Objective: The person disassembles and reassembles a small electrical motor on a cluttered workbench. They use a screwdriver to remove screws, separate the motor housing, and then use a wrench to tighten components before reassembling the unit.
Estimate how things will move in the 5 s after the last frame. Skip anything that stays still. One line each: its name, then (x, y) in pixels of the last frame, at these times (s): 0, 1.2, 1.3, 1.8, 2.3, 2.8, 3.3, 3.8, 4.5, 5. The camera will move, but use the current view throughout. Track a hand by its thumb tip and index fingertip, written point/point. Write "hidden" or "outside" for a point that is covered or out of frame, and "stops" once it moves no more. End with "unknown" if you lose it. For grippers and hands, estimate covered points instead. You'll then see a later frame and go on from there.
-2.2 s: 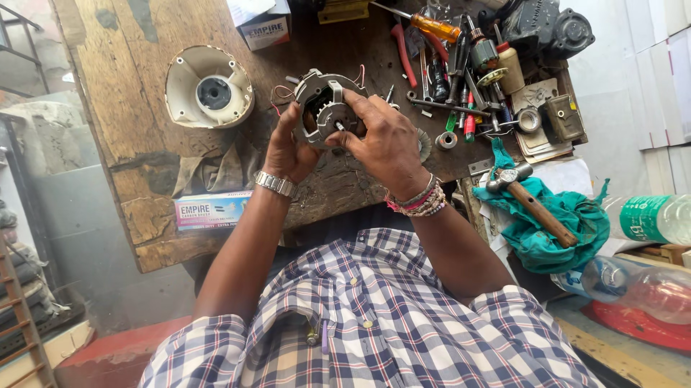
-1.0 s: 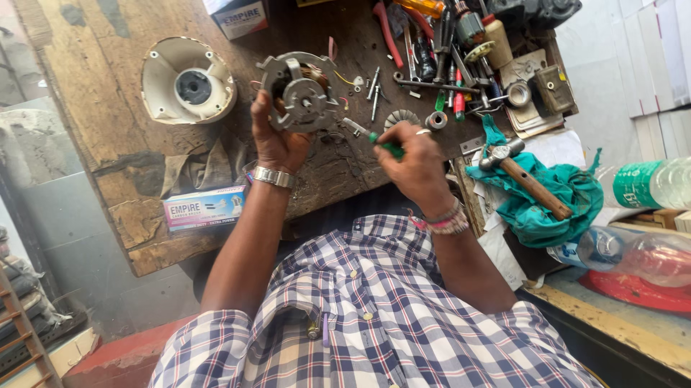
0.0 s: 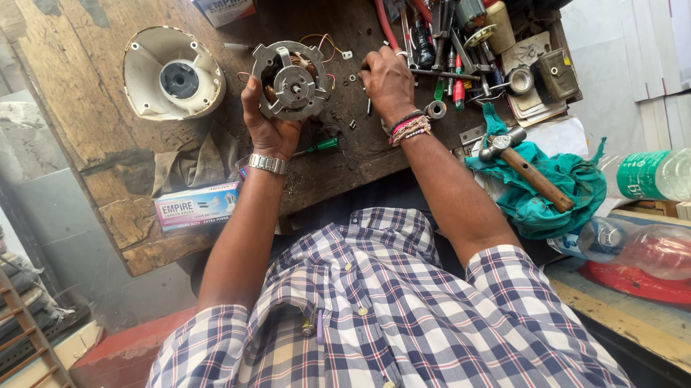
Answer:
small electric motor with wires: (292, 81) (266, 84) (268, 84) (271, 79) (276, 83) (274, 86) (275, 87) (280, 88) (280, 97) (293, 95)
green-handled screwdriver: (320, 147) (320, 147) (320, 147) (320, 147) (320, 147) (320, 147) (320, 147) (308, 153) (359, 91) (343, 94)
left hand: (248, 83)/(279, 62) (225, 83)/(255, 64) (225, 83)/(252, 63) (230, 80)/(254, 58) (236, 86)/(255, 60) (233, 90)/(261, 69) (235, 90)/(263, 69) (237, 85)/(257, 62) (239, 99)/(265, 76) (252, 95)/(279, 74)
right hand: (356, 69)/(364, 65) (280, 93)/(274, 80) (283, 92)/(274, 74) (345, 106)/(347, 98) (333, 124)/(334, 117) (291, 111)/(291, 103) (288, 103)/(303, 100) (314, 159)/(311, 145) (361, 101)/(361, 92) (352, 95)/(345, 90)

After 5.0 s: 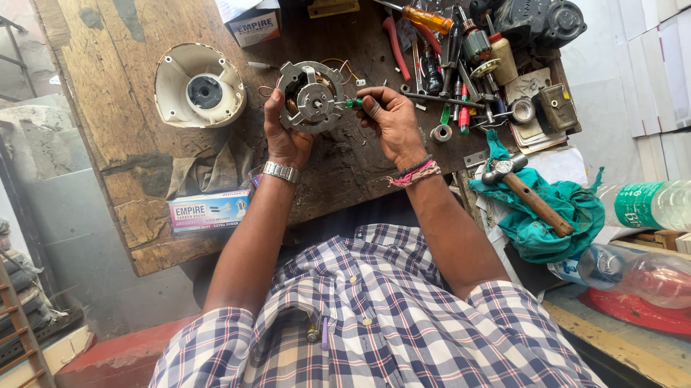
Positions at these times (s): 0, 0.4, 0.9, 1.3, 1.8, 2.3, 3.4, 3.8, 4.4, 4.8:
green-handled screwdriver: (354, 103) (364, 102) (354, 108) (346, 105) (327, 115) (323, 112) (323, 110) (325, 114) (385, 96) (360, 96)
right hand: (365, 100)/(359, 96) (368, 98)/(374, 93) (349, 111)/(359, 86) (342, 108)/(347, 84) (321, 123)/(316, 93) (324, 123)/(313, 97) (320, 114)/(310, 84) (326, 116)/(314, 87) (375, 88)/(386, 58) (333, 104)/(335, 81)

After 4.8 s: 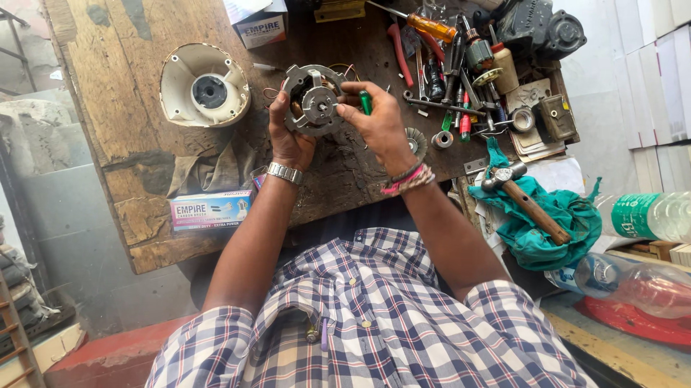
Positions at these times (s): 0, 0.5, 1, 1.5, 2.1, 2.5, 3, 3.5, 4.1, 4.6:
small electric motor with wires: (315, 100) (314, 101) (316, 106) (320, 104) (318, 105) (342, 107) (360, 101) (339, 101) (319, 103) (319, 105)
green-handled screwdriver: (365, 102) (355, 95) (355, 101) (374, 100) (395, 111) (375, 136) (395, 127) hidden hidden hidden
left hand: (280, 95)/(299, 76) (277, 97)/(300, 81) (279, 101)/(303, 85) (283, 100)/(306, 85) (282, 102)/(303, 84) (324, 127)/(326, 74) (333, 134)/(340, 61) (317, 121)/(320, 57) (328, 152)/(320, 138) (332, 152)/(326, 145)
right hand: (339, 109)/(341, 87) (330, 110)/(328, 97) (337, 112)/(338, 108) (381, 94)/(378, 89) (382, 96)/(383, 87) (343, 162)/(359, 101) (384, 134)/(383, 91) (375, 118)/(343, 104) (345, 124)/(317, 105) (355, 119)/(314, 115)

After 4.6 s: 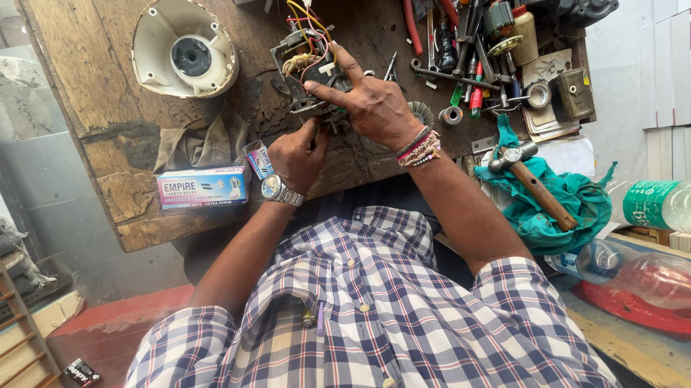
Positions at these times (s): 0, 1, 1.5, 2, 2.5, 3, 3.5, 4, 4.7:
small electric motor with wires: (311, 73) (312, 81) (304, 68) (297, 70) (300, 72) (302, 70) (301, 71) (284, 68) (258, 77)
green-handled screwdriver: hidden (339, 94) (371, 95) (357, 130) (356, 130) (354, 128) (355, 126) (344, 114) (333, 109)
left hand: (326, 129)/(319, 120) (325, 121)/(322, 115) (317, 107)/(315, 101) (321, 106)/(318, 103) (324, 108)/(321, 104) (324, 106)/(323, 103) (325, 107)/(323, 104) (314, 122)/(307, 94) (307, 136)/(295, 97)
right hand: (353, 91)/(305, 85) (353, 106)/(305, 71) (363, 104)/(363, 87) (359, 140)/(367, 128) (357, 140)/(364, 127) (358, 141)/(362, 129) (356, 128)/(368, 129) (341, 118)/(357, 104) (326, 115)/(338, 105)

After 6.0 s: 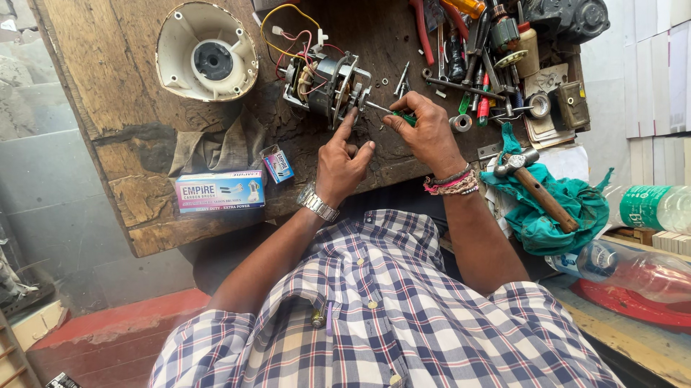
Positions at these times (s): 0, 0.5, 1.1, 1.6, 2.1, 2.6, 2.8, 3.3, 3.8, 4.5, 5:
small electric motor with wires: (327, 87) (331, 89) (338, 89) (336, 81) (333, 84) (331, 79) (335, 80) (342, 85) (343, 91) (356, 98) (358, 102)
left hand: (370, 146)/(351, 107) (364, 137)/(365, 136) (402, 154)/(383, 161) (409, 139)/(384, 149) (402, 152)/(374, 156) (401, 154)/(372, 152) (403, 153)/(376, 154) (406, 156)/(376, 159) (399, 159)/(371, 163) (408, 164)/(381, 169) (408, 167)/(383, 172)
right hand: (383, 120)/(394, 113) (388, 118)/(397, 110) (393, 117)/(401, 110) (393, 113)/(400, 104) (394, 107)/(395, 107) (387, 113)/(400, 102) (393, 106)/(397, 114) (396, 113)/(394, 116) (400, 109)/(396, 112) (408, 135)/(403, 123) (403, 139)/(407, 125)

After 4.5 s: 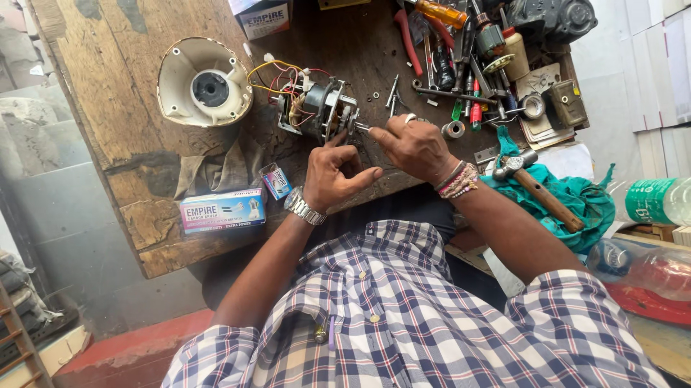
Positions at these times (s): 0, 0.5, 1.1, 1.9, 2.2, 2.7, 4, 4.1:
small electric motor with wires: (318, 108) (321, 112) (316, 105) (319, 109) (315, 112) (329, 119) stops
green-handled screwdriver: (367, 128) (370, 133) (366, 127) (362, 129) (360, 133) (391, 130) (395, 131) (390, 135)
left hand: (377, 170)/(352, 177) (379, 173)/(355, 180) (376, 166)/(354, 173) (378, 170)/(357, 175) (375, 174)/(352, 178) (386, 177)/(365, 182) stops
right hand: (380, 141)/(374, 130) (374, 145)/(376, 130) (376, 137)/(376, 132) (372, 142)/(371, 133) (364, 138)/(370, 133) (388, 138)/(391, 128) (385, 132)/(396, 126) (389, 128)/(393, 129)

